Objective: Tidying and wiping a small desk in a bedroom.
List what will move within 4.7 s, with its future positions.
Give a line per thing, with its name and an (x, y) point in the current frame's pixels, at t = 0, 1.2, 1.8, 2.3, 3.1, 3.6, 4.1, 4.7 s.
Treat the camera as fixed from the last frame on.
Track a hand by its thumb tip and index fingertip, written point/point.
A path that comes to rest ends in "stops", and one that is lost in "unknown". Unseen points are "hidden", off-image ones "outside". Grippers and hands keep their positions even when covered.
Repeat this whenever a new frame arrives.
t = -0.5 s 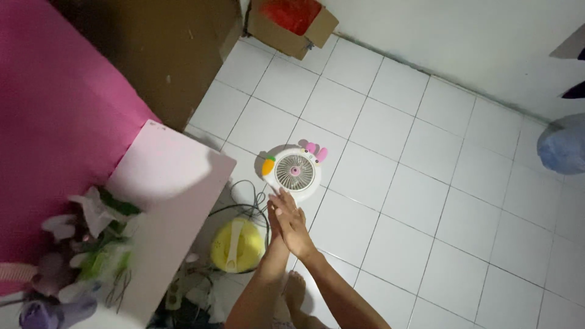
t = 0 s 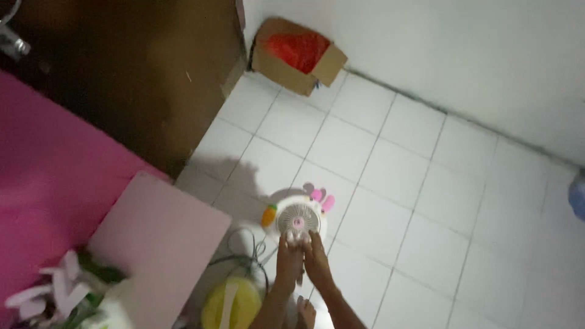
white bunny fan with pink ears: (298, 221) (287, 217) (290, 219) (234, 219) (130, 224) (113, 218) (120, 217) (120, 217)
crumpled white tissue: (295, 239) (278, 205) (280, 200) (216, 214) (132, 225) (128, 235) (109, 287) outside
left hand: (299, 234)/(290, 226) (285, 208)/(273, 202) (286, 199)/(277, 198) (224, 213)/(215, 209) (142, 230)/(133, 222) (136, 233)/(130, 230) (116, 281)/(113, 277) outside
right hand: (305, 239)/(309, 227) (315, 196)/(319, 203) (302, 192)/(310, 191) (222, 181)/(232, 180) (110, 194)/(115, 190) (110, 198)/(115, 187) (133, 270)/(141, 232) outside

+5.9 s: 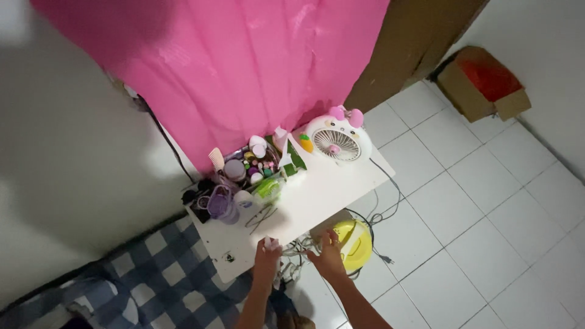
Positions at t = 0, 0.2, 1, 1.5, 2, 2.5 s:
crumpled white tissue: (271, 243) (269, 243) (251, 234) (244, 249) (257, 273) hidden
left hand: (280, 243)/(274, 237) (278, 241)/(274, 241) (261, 237)/(256, 230) (252, 253)/(250, 249) (264, 279)/(265, 266) (278, 309)/(276, 305)
right hand: (307, 252)/(323, 229) (303, 253)/(311, 234) (285, 244)/(295, 231) (289, 259)/(299, 243) (287, 288)/(291, 272) (266, 312)/(269, 292)

